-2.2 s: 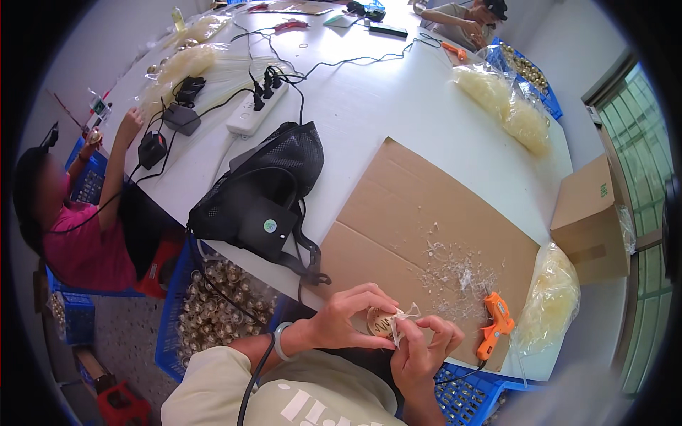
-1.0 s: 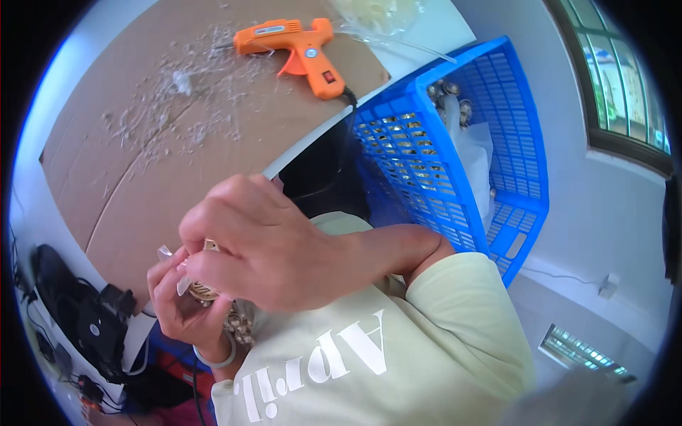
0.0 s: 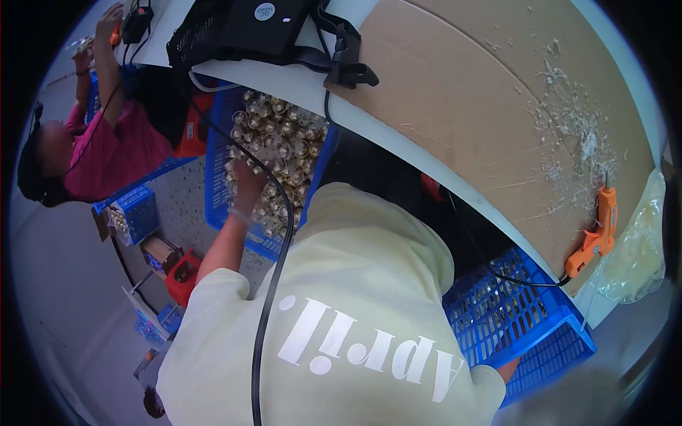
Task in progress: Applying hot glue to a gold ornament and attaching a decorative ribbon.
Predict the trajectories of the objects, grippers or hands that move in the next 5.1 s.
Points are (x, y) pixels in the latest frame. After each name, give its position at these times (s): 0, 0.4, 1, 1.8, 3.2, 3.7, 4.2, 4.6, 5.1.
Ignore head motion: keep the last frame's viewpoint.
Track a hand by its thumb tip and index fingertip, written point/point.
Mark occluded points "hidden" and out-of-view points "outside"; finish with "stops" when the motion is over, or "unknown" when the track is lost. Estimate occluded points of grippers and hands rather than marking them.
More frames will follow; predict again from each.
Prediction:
gold ball ornament with hanging loop: hidden (563, 364) (543, 357) (563, 216) (508, 206) (502, 206) (501, 202) (502, 195) (507, 200)
left hand: (259, 163)/(243, 152) (393, 217)/(402, 213) (466, 253)/(484, 256) (551, 253)/(578, 164) (483, 249)/(529, 187) (479, 251)/(520, 186) (479, 249)/(516, 182) (476, 238)/(510, 170) (480, 235)/(514, 174)
right hand: (555, 250)/(554, 241) (568, 367)/(568, 356) (552, 361)/(542, 354) (630, 338)/(636, 306) (603, 212)/(609, 197) (606, 194)/(611, 174) (604, 247)/(617, 227) (578, 252)/(605, 249) (609, 210)/(631, 201)

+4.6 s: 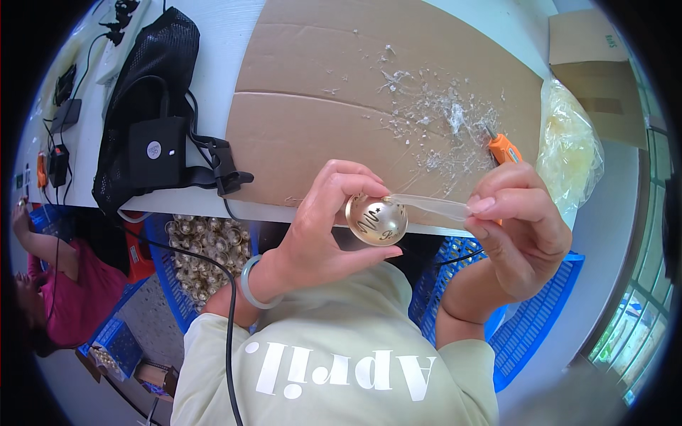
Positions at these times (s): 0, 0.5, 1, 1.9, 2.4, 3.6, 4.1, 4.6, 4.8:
gold ball ornament with hanging loop: (376, 217) (381, 219) (385, 224) (372, 186) (367, 183) (365, 190) (364, 192) (368, 196) (373, 197)
orange hot glue gun: (505, 151) (505, 151) (505, 151) (523, 179) (483, 203) (460, 201) (458, 206) (468, 215) (470, 217)
left hand: (387, 254)/(381, 189) (389, 249)/(385, 191) (394, 253)/(398, 205) (390, 219)/(367, 156) (386, 214)/(370, 153) (385, 222)/(367, 157) (383, 223)/(367, 158) (385, 225)/(377, 167) (385, 227)/(380, 169)
right hand: (460, 224)/(478, 208) (474, 171)/(485, 153) (395, 135)/(389, 112) (509, 202)/(521, 189) (473, 244)/(479, 204) (449, 235)/(455, 208) (450, 239)/(457, 213) (454, 246)/(467, 223) (451, 246)/(466, 223)

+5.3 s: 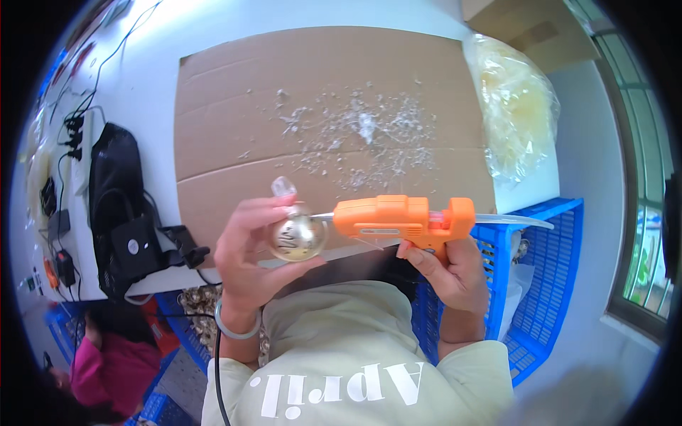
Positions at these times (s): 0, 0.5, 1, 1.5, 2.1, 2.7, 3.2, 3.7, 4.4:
gold ball ornament with hanging loop: (296, 235) (288, 224) (287, 220) (286, 217) (286, 225) (255, 217) (257, 220) (279, 217) (289, 234)
orange hot glue gun: (403, 222) (472, 141) (469, 146) stops
sheer cream ribbon bow: hidden hidden hidden (538, 135) (522, 123) (310, 213) (309, 202) (288, 254) (302, 230)
left hand: (319, 259)/(285, 208) (307, 248)/(268, 198) unknown
right hand: (416, 250)/(418, 221) (478, 163)/(479, 163) (525, 143)/(530, 141) (538, 125)/(538, 122) (519, 123)/(513, 110) (311, 224)/(309, 211) (318, 210)/(314, 200) (303, 266)/(303, 255) (310, 232)/(312, 216)

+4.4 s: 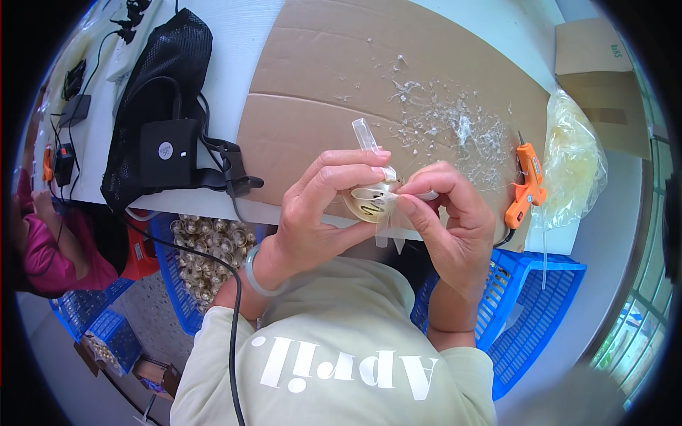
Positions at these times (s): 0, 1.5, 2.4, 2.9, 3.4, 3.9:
gold ball ornament with hanging loop: (372, 197) (371, 199) (368, 200) (366, 202) (368, 207) (369, 214)
left hand: (387, 217)/(380, 172) (383, 219)/(381, 173) (380, 221)/(376, 173) (379, 226)/(374, 174) (380, 229)/(376, 177) (375, 230)/(378, 191)
right hand: (399, 203)/(407, 189) (405, 214)/(389, 200) (396, 216)/(386, 195) (400, 219)/(393, 197) (406, 223)/(392, 200) (399, 226)/(388, 207)

